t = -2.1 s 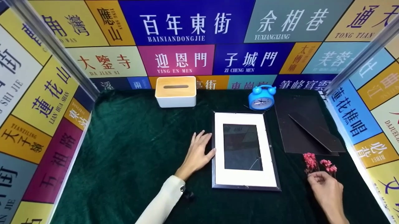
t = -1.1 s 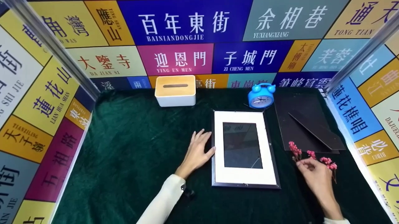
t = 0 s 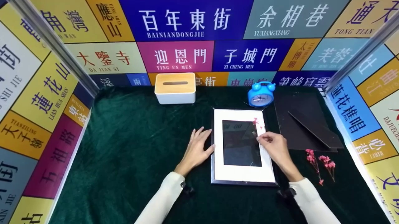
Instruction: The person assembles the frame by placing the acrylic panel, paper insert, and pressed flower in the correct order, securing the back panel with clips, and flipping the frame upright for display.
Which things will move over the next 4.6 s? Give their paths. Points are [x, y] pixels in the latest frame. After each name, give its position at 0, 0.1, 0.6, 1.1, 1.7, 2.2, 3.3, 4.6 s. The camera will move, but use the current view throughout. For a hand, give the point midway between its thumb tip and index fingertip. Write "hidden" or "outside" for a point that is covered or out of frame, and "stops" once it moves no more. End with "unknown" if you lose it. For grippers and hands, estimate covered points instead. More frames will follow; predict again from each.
small pink flower sprig: [257, 126] [252, 128] [236, 129] [232, 128] [234, 130] [233, 130] stops
right hand: [261, 135] [256, 135] [240, 136] [237, 135] [239, 135] [237, 133] [236, 134] [296, 144]

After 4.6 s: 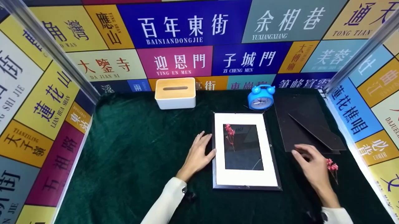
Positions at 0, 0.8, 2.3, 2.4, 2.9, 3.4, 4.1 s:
bushy pink flower sprig: [332, 167] [332, 167] [335, 166] [336, 164] [322, 153] [300, 141] [275, 133]
right hand: [297, 147] [329, 164] [341, 174] [342, 173] [329, 162] [307, 149] [283, 141]

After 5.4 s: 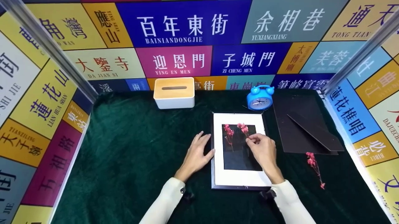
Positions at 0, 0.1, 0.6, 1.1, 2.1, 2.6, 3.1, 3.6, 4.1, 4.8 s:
right hand: [251, 136] [249, 136] [246, 138] [247, 138] [283, 146] [304, 153] [322, 160] [329, 164] [320, 168] [321, 172]

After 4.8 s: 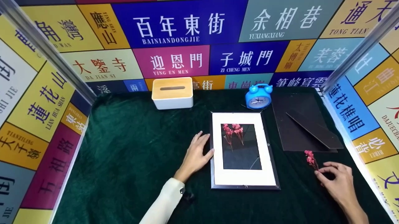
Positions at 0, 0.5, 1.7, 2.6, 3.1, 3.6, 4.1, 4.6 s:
long pink flower sprig: [314, 166] [317, 161] [274, 145] [245, 149] [242, 150] stops
right hand: [321, 170] [325, 165] [282, 149] [255, 154] [251, 154] [252, 154] [267, 147] [293, 141]

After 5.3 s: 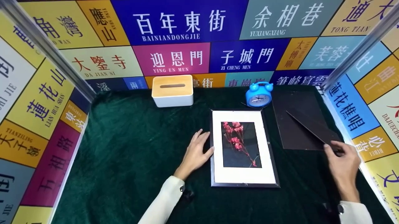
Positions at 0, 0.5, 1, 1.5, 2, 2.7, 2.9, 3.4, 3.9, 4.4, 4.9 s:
black frame back panel with stand: [304, 119] [304, 119] [304, 120] [304, 119] [305, 119] [305, 119] [306, 119] [310, 119] [314, 116] [318, 111] [297, 114]
right hand: [331, 141] [342, 147] [338, 147] [334, 148] [336, 144] [339, 141] [341, 141] [348, 144] unknown

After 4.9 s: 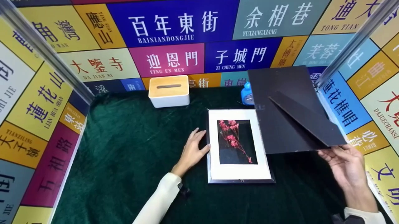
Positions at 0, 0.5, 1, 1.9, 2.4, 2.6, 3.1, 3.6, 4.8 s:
black frame back panel with stand: [287, 109] [269, 115] [257, 123] [242, 133] [241, 133] [240, 136] [240, 140] [238, 141] [237, 142]
right hand: [334, 140] [318, 142] [308, 145] [288, 159] [282, 162] [280, 163] [278, 167] [274, 163] [272, 163]

